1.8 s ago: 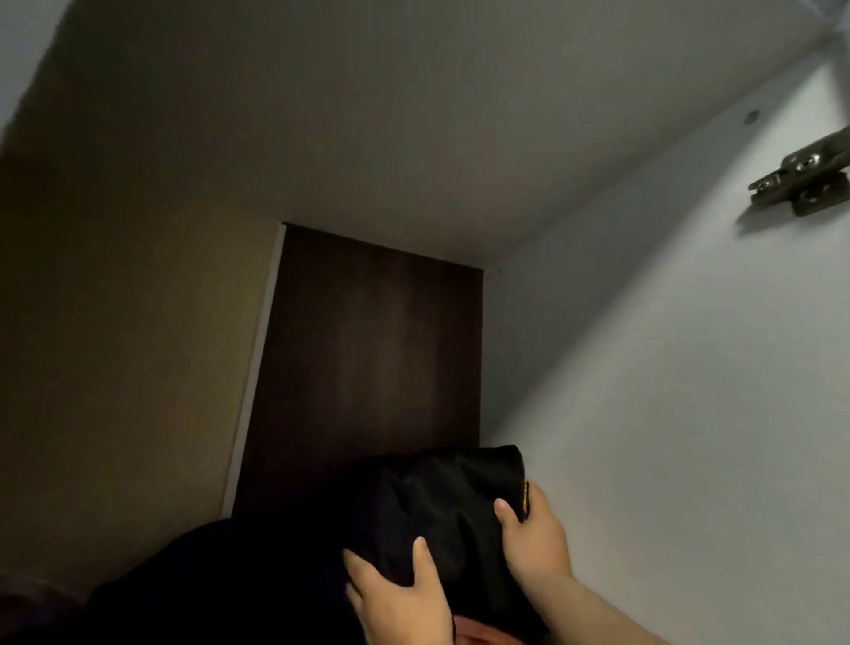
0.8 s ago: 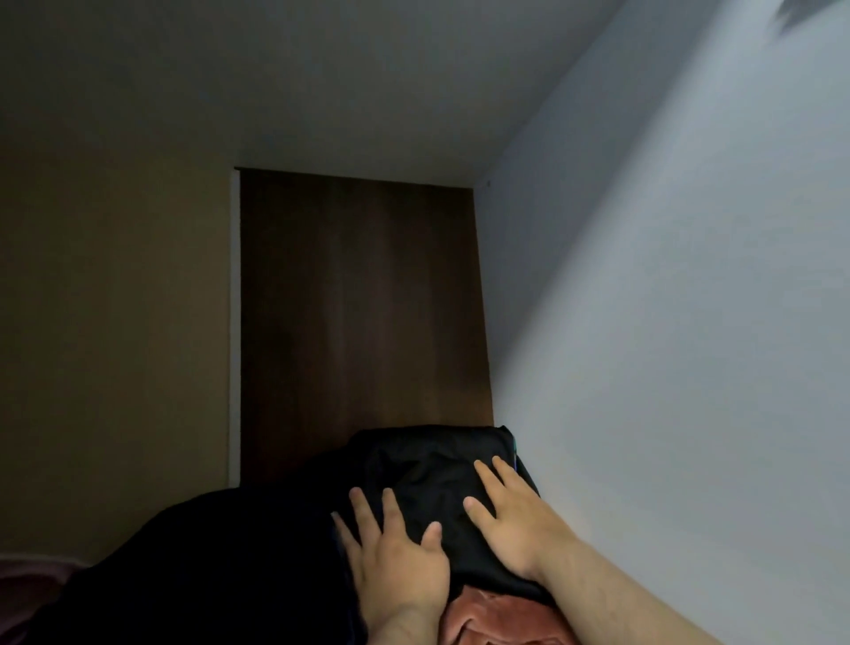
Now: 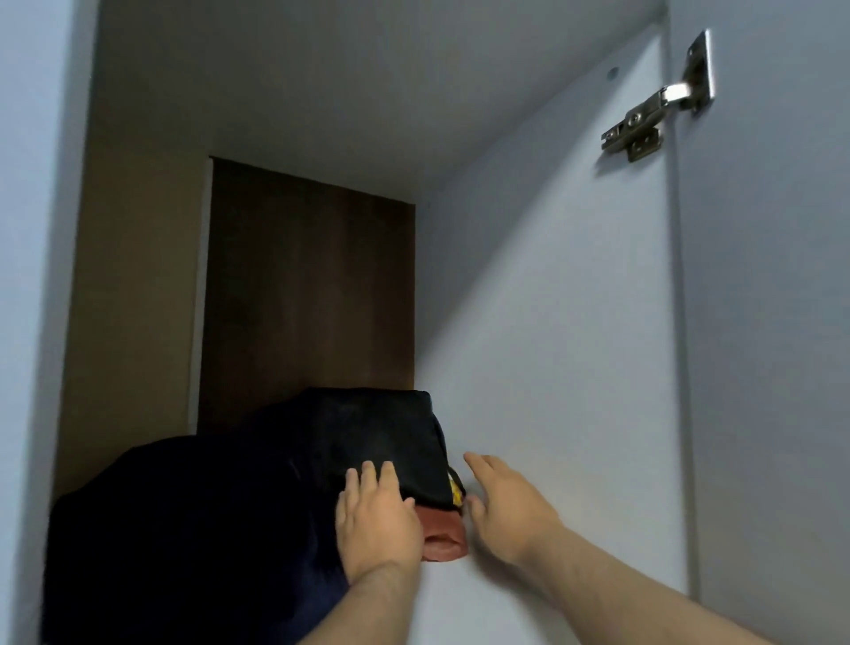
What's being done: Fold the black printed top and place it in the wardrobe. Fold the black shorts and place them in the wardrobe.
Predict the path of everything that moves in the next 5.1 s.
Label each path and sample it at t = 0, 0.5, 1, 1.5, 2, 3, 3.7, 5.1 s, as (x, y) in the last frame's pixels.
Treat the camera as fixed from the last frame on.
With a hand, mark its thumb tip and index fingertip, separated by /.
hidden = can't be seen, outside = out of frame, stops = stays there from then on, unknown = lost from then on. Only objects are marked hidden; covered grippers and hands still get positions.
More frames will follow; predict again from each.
left hand: (408, 484)/(383, 444) (506, 565)/(513, 528) outside outside unknown
right hand: (474, 487)/(467, 452) (620, 606)/(598, 536) outside unknown

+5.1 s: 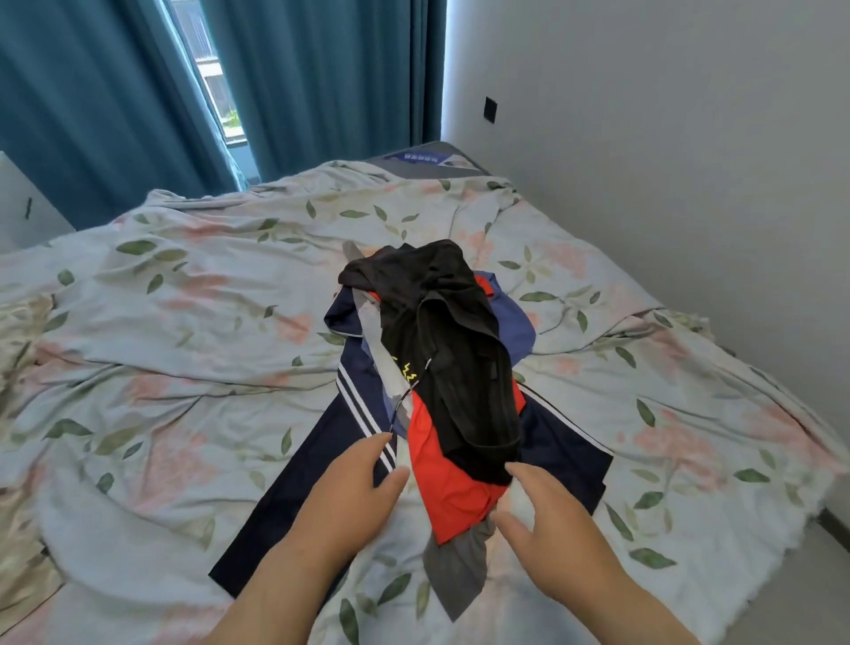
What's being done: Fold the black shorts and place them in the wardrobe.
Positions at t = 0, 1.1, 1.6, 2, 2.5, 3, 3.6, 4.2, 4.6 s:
black drawstring shorts: (449, 348) (459, 395) (464, 401) (478, 400) (537, 366) (498, 581) (667, 629) (657, 448) (646, 451)
left hand: (405, 460)/(395, 426) (442, 430)/(462, 407) (422, 399)/(451, 388) (437, 365)/(431, 368) (399, 236)/(393, 212) outside (504, 388)/(488, 382) (621, 307)/(615, 305) (615, 329)/(605, 310)
right hand: (492, 505)/(504, 451) (512, 549)/(509, 535) (510, 566)/(528, 559) (593, 538)/(609, 555) (830, 412)/(810, 412) unknown

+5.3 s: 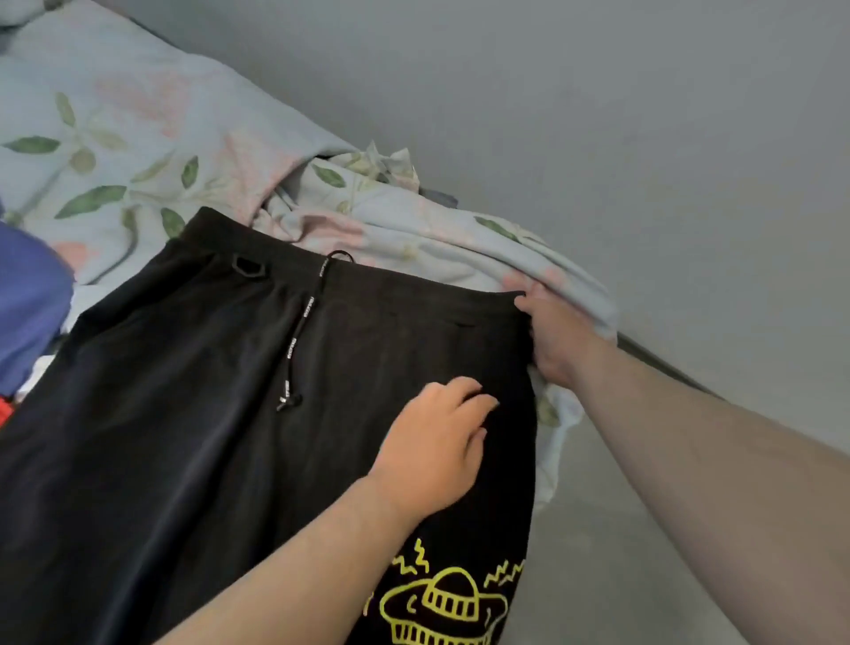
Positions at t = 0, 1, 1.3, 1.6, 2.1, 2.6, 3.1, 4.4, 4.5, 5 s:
black drawstring shorts: (279, 459) (304, 585) (307, 604) outside (145, 576) (114, 527) (123, 530) outside outside outside
left hand: (480, 430)/(492, 397) (488, 410)/(508, 403) (480, 399)/(472, 412) (425, 383)/(422, 336) (196, 312)/(206, 294) (3, 355)/(7, 364) outside unknown
right hand: (513, 301)/(502, 276) outside outside outside outside outside outside outside outside outside

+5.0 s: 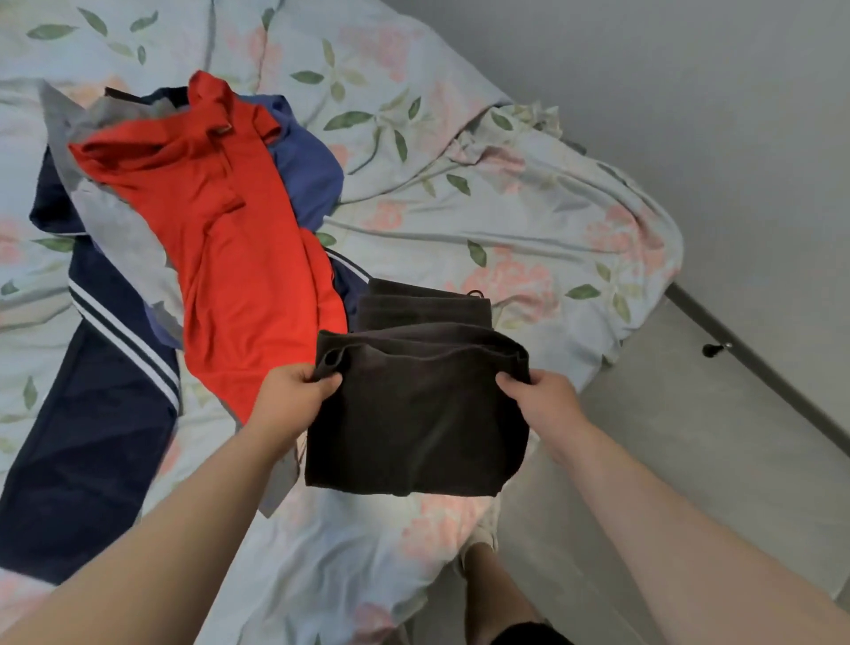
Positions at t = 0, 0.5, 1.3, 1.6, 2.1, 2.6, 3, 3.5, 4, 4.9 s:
black drawstring shorts: (418, 399) (413, 386) (444, 351) (445, 350) (429, 312) hidden hidden hidden hidden hidden
left hand: (341, 379)/(327, 398) (367, 327)/(363, 329) (401, 285)/(397, 274) (416, 284)/(415, 291) (341, 265)/(350, 259) unknown
right hand: (496, 374)/(500, 387) (481, 325)/(489, 342) (497, 286)/(496, 289) (495, 283)/(488, 291) (503, 233)/(484, 248) unknown

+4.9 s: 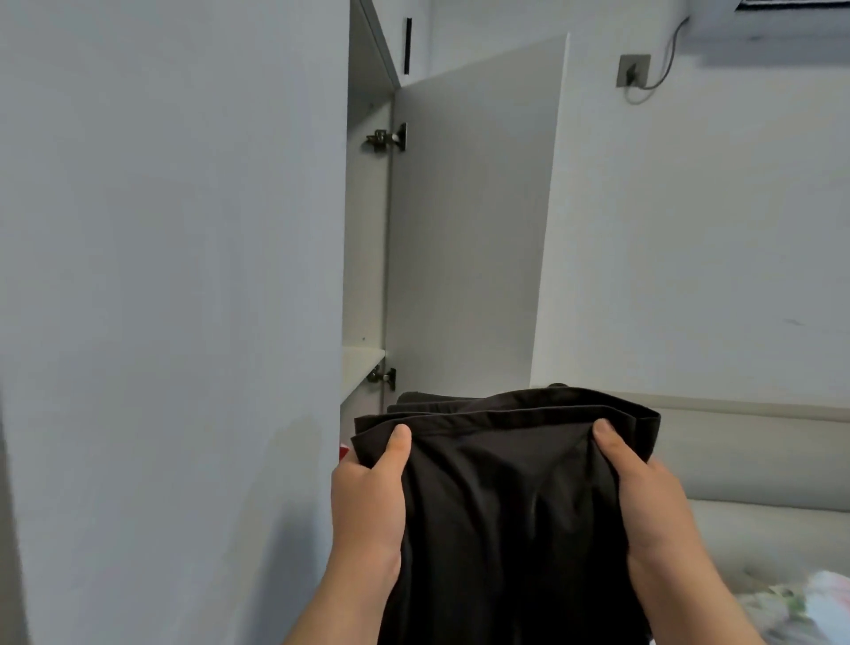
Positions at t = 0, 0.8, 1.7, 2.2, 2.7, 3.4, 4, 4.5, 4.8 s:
black drawstring shorts: (511, 525) (439, 405) (355, 317) (338, 341) (325, 353) (329, 340) (325, 337) (334, 346) (334, 346)
left hand: (402, 424)/(405, 430) (373, 366)/(378, 367) (308, 282)/(288, 291) (383, 345)/(344, 342) (345, 358)/(316, 358) (361, 350)/(331, 347) (354, 358)/(321, 342) (390, 389)/(367, 378) (399, 485)/(382, 454)
right hand: (589, 419)/(576, 441) (479, 351)/(471, 362) (356, 254)/(352, 263) (339, 301)/(329, 298) (340, 344)/(331, 341) (352, 342)/(342, 342) (349, 343)/(338, 340) (380, 377)/(377, 356) (426, 434)/(422, 414)

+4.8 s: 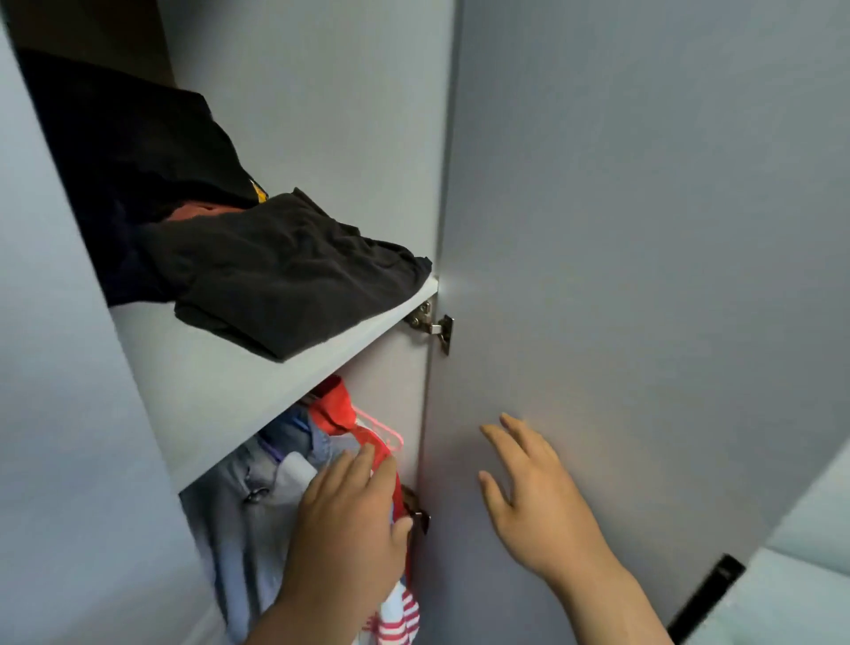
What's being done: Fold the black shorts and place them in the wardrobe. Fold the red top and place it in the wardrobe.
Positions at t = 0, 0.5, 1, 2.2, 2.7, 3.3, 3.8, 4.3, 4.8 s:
left hand: (406, 572)/(390, 495) outside/(574, 602) outside unknown
right hand: (481, 475)/(482, 425) outside outside unknown

